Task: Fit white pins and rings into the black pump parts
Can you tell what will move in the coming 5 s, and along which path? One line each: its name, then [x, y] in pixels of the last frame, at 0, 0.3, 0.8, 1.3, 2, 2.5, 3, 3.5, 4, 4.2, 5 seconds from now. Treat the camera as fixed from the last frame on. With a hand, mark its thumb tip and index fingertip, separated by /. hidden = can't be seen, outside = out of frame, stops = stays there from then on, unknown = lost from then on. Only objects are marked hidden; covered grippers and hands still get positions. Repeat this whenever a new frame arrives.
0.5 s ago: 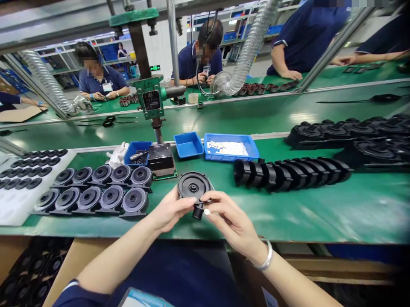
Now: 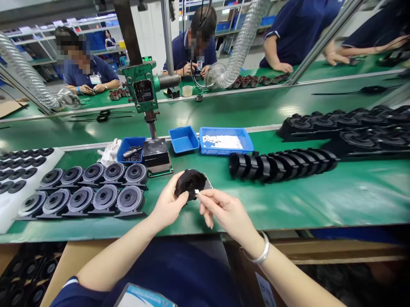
black round pump part: [191, 183] [191, 184] [198, 185] [210, 184] [207, 171] [213, 176] [188, 168] [195, 165] stops
small white pin: [197, 193] [195, 189] [200, 191] hidden hidden hidden [189, 170] hidden hidden hidden [191, 167]
small white pin: hidden hidden hidden hidden hidden hidden hidden hidden [261, 125] [263, 129] [252, 165]
left hand: [190, 192]/[189, 173] [190, 193]/[194, 175] [193, 195]/[201, 175] [197, 197]/[212, 176] [208, 180]/[206, 161] [213, 189]/[216, 172] [176, 173]/[175, 167] [214, 139]/[213, 143] [213, 148]/[209, 146] [215, 148]/[211, 145] [239, 159]/[234, 164]
right hand: [201, 196]/[198, 201] [198, 191]/[199, 204] [203, 190]/[206, 205] [209, 189]/[213, 205] [240, 172]/[227, 178] [247, 172]/[234, 179] [236, 139]/[237, 141] [235, 138]/[236, 139] [257, 128]/[258, 133] [261, 130]/[258, 138] [257, 171]/[251, 176]

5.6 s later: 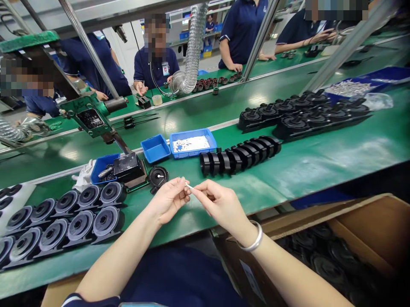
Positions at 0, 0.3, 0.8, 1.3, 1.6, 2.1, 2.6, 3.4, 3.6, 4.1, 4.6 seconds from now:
black round pump part: [205, 165] [205, 165] [205, 165] [200, 161] [192, 176] [185, 182] [184, 177] [188, 180] [189, 181] [182, 176] [162, 191]
small white pin: [190, 188] [191, 190] [203, 168] [198, 170] [204, 176] [196, 181] [188, 184] [192, 187] [190, 185] [186, 181] [163, 193]
tiny white ring: [186, 182] [189, 190] hidden hidden hidden hidden hidden hidden hidden hidden hidden
left hand: [187, 180]/[187, 185] [192, 185]/[187, 190] [191, 189]/[188, 178] [196, 210]/[194, 186] [193, 187]/[189, 162] [186, 179]/[187, 176] [184, 184]/[187, 171] [182, 193]/[194, 177] [182, 194]/[195, 177] [181, 179]/[181, 169] [158, 185]/[160, 179]
right hand: [193, 191]/[195, 196] [194, 194]/[197, 201] [205, 172]/[202, 175] [200, 173]/[199, 178] [207, 182]/[203, 184] [200, 185]/[200, 192] [192, 187]/[194, 195] [194, 192]/[195, 202] [193, 190]/[195, 200] [191, 179]/[193, 187] [193, 177]/[194, 184]

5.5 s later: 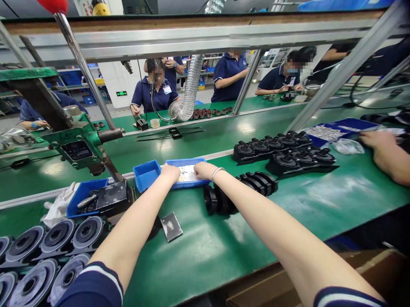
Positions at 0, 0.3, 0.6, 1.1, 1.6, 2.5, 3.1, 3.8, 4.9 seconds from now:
black round pump part: [209, 200] [209, 200] [209, 200] [209, 200] [209, 200] [209, 200] [209, 197] [199, 208] [188, 220]
small white pin: hidden hidden [203, 161] [209, 224] [196, 233] [193, 239] [210, 213] [209, 220] [190, 232]
left hand: [184, 177]/[180, 174] [184, 176]/[181, 174] [191, 169]/[189, 170] [189, 225]/[188, 228] [187, 224]/[186, 230] [187, 230]/[184, 226] [190, 245]/[188, 217] [194, 231]/[193, 198] [186, 235]/[184, 212]
right hand: [194, 178]/[197, 176] [195, 165]/[195, 168] [198, 161]/[199, 159] [210, 219]/[209, 218] [197, 236]/[197, 239] [196, 246]/[191, 244] [212, 222]/[207, 225] [212, 227]/[209, 228] [195, 238]/[195, 255]

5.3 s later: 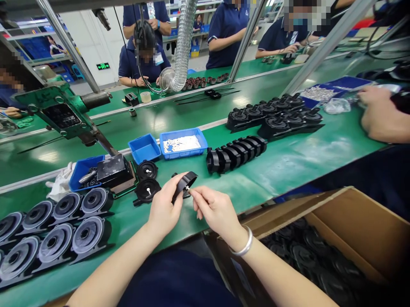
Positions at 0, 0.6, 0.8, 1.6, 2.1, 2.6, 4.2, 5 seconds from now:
black round pump part: [184, 184] [188, 183] [183, 182] [188, 175] [175, 183] hidden hidden [158, 172]
small white pin: [188, 189] [188, 189] [189, 189] [184, 179] hidden hidden hidden hidden
small square metal plate: [167, 185] [167, 185] [167, 185] [182, 190] [178, 191] [186, 189] stops
left hand: [182, 191]/[187, 174] [180, 193]/[191, 173] [180, 187]/[182, 171] [186, 201]/[175, 172] [187, 199]/[171, 170] [175, 208]/[176, 193] unknown
right hand: [193, 191]/[196, 206] [190, 188]/[191, 201] [196, 180]/[195, 186] [197, 163]/[187, 158] [180, 188]/[174, 176] unknown

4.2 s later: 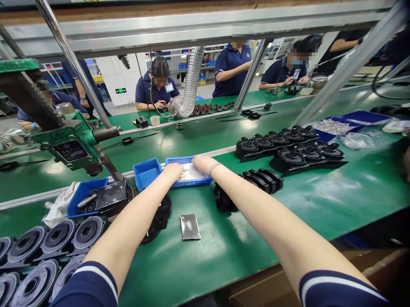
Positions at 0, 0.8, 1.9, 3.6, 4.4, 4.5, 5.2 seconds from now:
black round pump part: [220, 199] [220, 199] [220, 199] [219, 192] [202, 236] [197, 234] [192, 225]
small white pin: hidden [208, 191] [192, 236] [214, 205] [238, 224] [229, 226] [197, 238]
right hand: [193, 167]/[194, 165] [212, 187]/[210, 186] [199, 238]/[199, 242] [216, 211]/[212, 212] [239, 238]/[234, 240] [231, 237]/[227, 240] [201, 245]/[201, 255]

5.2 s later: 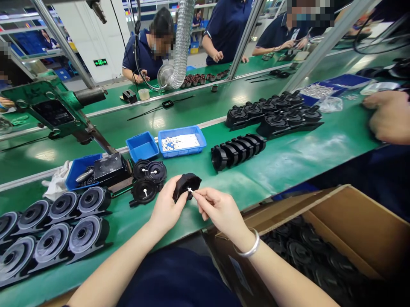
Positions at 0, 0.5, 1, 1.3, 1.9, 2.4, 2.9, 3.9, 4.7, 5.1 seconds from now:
black round pump part: [186, 185] [184, 186] [186, 185] [186, 183] [193, 194] [185, 175] [181, 177] [158, 165] [166, 165] hidden
small white pin: [191, 190] [188, 191] [191, 194] [193, 195] [196, 198] hidden hidden hidden hidden hidden
left hand: [187, 192]/[187, 178] [182, 193]/[187, 178] [178, 194]/[187, 177] [179, 192]/[187, 175] [193, 196]/[190, 175] [188, 199]/[175, 172] [188, 198]/[173, 170] [160, 190]/[149, 171] [182, 189]/[177, 167] [173, 143]/[172, 143]
right hand: [195, 194]/[195, 202] [192, 196]/[191, 201] [192, 194]/[188, 196] [190, 191]/[187, 192] [201, 181]/[188, 181] [183, 180]/[185, 165] [179, 186]/[178, 166] [160, 170]/[157, 157] [195, 140]/[196, 139] [184, 144]/[186, 140]

